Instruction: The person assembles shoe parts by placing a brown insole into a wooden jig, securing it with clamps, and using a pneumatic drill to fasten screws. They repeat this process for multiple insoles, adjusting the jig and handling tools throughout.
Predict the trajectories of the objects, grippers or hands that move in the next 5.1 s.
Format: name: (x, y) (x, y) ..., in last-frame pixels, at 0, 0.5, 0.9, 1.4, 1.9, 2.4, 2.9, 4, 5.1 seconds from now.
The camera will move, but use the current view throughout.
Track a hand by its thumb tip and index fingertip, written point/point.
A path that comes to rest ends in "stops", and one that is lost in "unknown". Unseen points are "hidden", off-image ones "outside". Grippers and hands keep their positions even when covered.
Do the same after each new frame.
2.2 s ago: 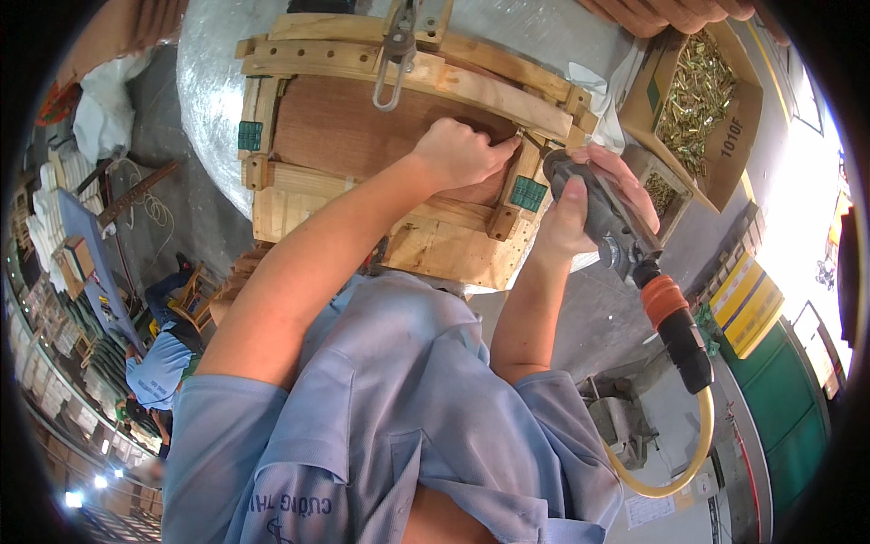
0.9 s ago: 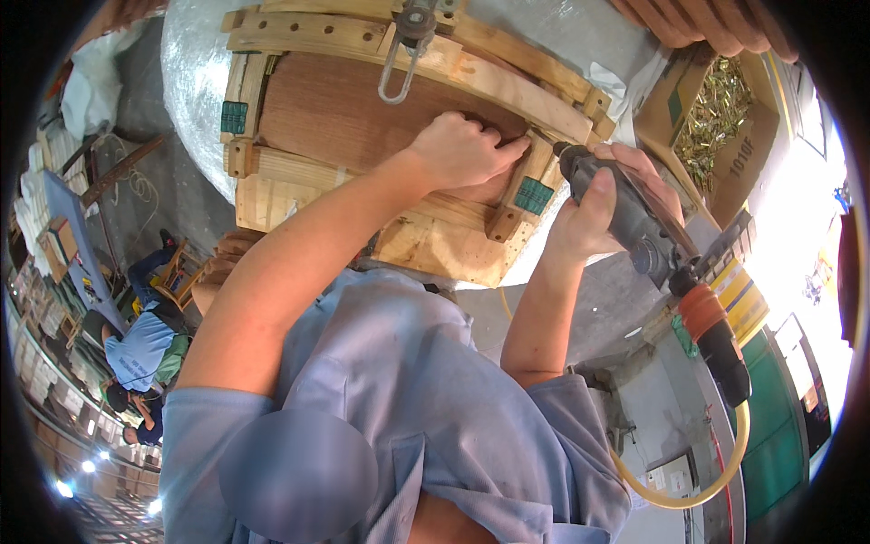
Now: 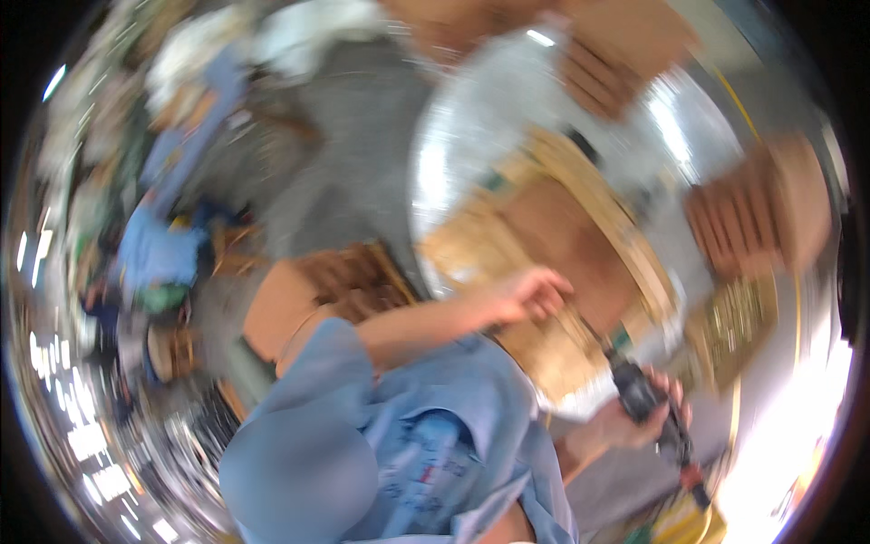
pneumatic drill with yellow hose: (646, 401) (556, 318) (546, 316) (612, 405) (657, 483) (668, 473) (669, 472) (674, 465) (697, 413)
left hand: (559, 279)/(568, 289) (474, 236)/(481, 253) (489, 226)/(493, 250) (533, 295)/(536, 320) (590, 346)/(594, 362) (587, 350)/(593, 360) (587, 347)/(595, 351) (606, 361)/(608, 366) (609, 347)/(607, 350)
right hand: (661, 412)/(686, 407) (545, 306)/(586, 283) (536, 303)/(588, 282) (607, 394)/(646, 373) (660, 481)/(687, 472) (676, 474)/(700, 467) (677, 473)/(701, 466) (679, 457)/(700, 457) (709, 412)/(725, 401)

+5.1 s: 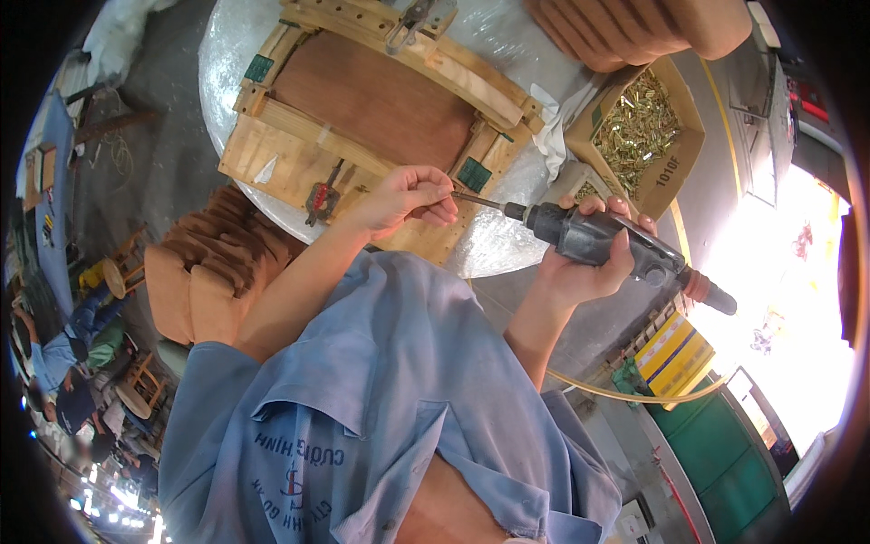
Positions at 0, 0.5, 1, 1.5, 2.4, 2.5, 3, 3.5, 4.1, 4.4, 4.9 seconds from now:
pneumatic drill with yellow hose: (605, 245) (582, 177) (574, 157) (559, 142) (578, 166) (574, 158) (573, 155) (565, 141) (550, 158) (563, 150) (558, 144)
left hand: (446, 184)/(449, 189) (456, 138)/(457, 128) (458, 141)/(462, 132) stops
right hand: (623, 241)/(648, 222) (546, 139)/(591, 140) (528, 121)/(570, 117) (504, 114)/(541, 106) (542, 134)/(584, 130) (539, 126)/(575, 122) (542, 120)/(581, 120) (513, 118)/(552, 104) (511, 114)/(551, 114) (524, 114)/(562, 114) (517, 112)/(569, 103)

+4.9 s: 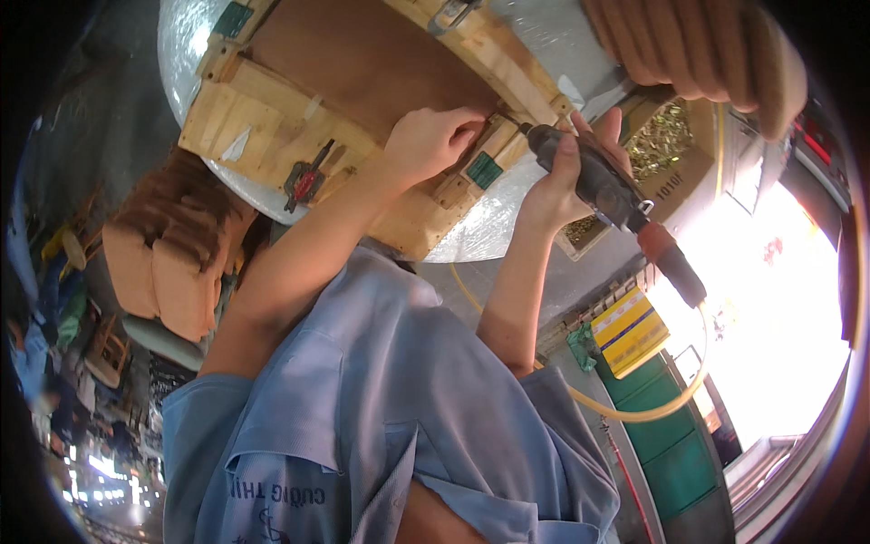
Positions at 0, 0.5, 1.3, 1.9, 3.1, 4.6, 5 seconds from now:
pneumatic drill with yellow hose: (601, 185) (524, 328) (372, 391) (403, 400) (360, 384) outside outside
left hand: (477, 137)/(484, 121) (379, 88)/(417, 119) (316, 85)/(374, 139) (312, 139)/(330, 157) (297, 115)/(313, 136) (310, 23)/(323, 6) (307, 23)/(322, 6)
right hand: (567, 136)/(623, 141) (544, 314)/(595, 322) (368, 385)/(469, 399) (408, 420)/(501, 418) (345, 385)/(460, 400) outside outside

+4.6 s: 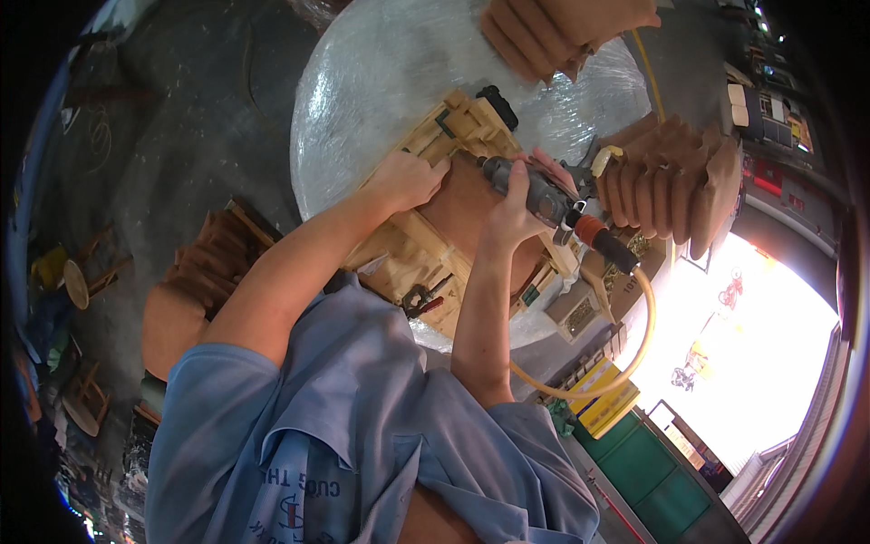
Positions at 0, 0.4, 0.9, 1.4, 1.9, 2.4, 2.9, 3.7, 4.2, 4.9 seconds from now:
pneumatic drill with yellow hose: (546, 200) (544, 203) (539, 199) (548, 184) (553, 175) (545, 165) (571, 304) (532, 369) (539, 380) (536, 328)
left hand: (439, 180)/(443, 164) (438, 180)/(443, 164) (437, 179)/(440, 167) (441, 181)/(439, 176) (438, 179)/(441, 167) (439, 178)/(444, 168) (380, 155)/(409, 161) (418, 209)/(449, 222) (418, 241)/(425, 241) (397, 248)/(405, 246)
right hand: (518, 165)/(551, 164) (511, 166)/(550, 167) (506, 159)/(541, 162) (508, 148)/(532, 143) (514, 141)/(537, 134) (502, 134)/(533, 124) (565, 274)/(597, 273) (523, 348)/(561, 343) (540, 365)/(573, 361) (551, 317)/(571, 301)

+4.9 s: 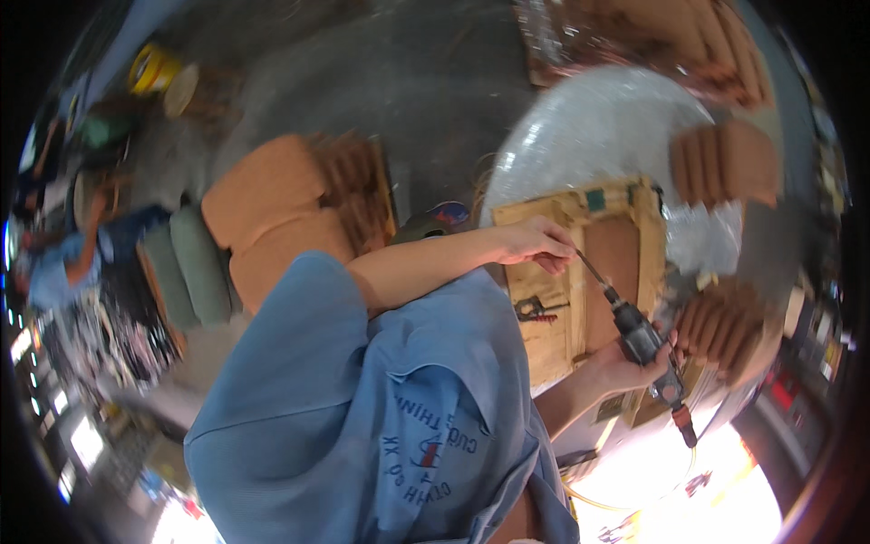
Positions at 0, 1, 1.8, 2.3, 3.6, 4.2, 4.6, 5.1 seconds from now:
pneumatic drill with yellow hose: (647, 354) (692, 296) (703, 249) (702, 245) (709, 238) (562, 415) (597, 368) hidden
left hand: (571, 248)/(572, 252) (597, 196)/(586, 178) (602, 214)/(602, 177) (603, 213)/(602, 178) (604, 215)/(604, 179) (599, 203)/(598, 167) (597, 195)/(592, 162) (595, 203)/(588, 168)
right hand: (667, 345)/(677, 342) (684, 298)/(705, 303) (676, 238)/(692, 246) (675, 234)/(694, 246) (673, 224)/(694, 230) (556, 436)/(569, 416) (580, 389)/(589, 365) (653, 348)/(650, 337)

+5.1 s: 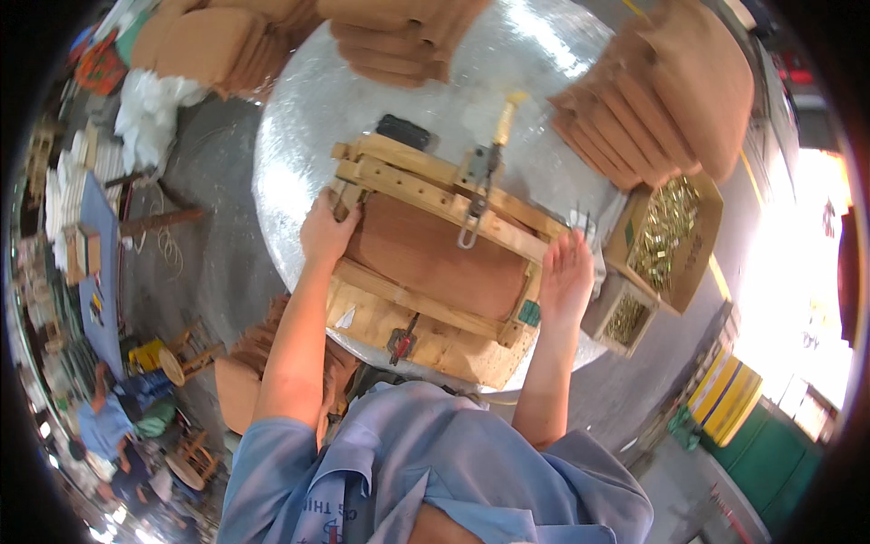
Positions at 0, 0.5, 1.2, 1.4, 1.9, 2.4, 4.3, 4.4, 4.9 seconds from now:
wooden jig template frame: (446, 207) (446, 207) (446, 207) (446, 207) (446, 207) (446, 207) (338, 268) (285, 281) (276, 185)
yellow-handled toggle clamp: (485, 170) (485, 170) (462, 175) (443, 195) stops
red-handled toggle clamp: (402, 341) hidden hidden hidden (391, 342) (389, 347) (378, 359) hidden hidden
left hand: (357, 208)/(328, 191) (373, 201)/(345, 186) (382, 191)/(352, 178) (382, 193)/(357, 178) (367, 199)/(345, 181) (368, 198)/(345, 182) (344, 287)/(329, 252) (291, 298)/(279, 274) (274, 203)/(282, 208)
right hand: (582, 243)/(574, 230) (533, 58)/(534, 55) (510, 145)/(522, 110) (436, 267)/(465, 224) (392, 336)/(395, 313) (385, 358)/(390, 352) (585, 228)/(590, 218) (581, 126)/(588, 125) (614, 86)/(583, 82)

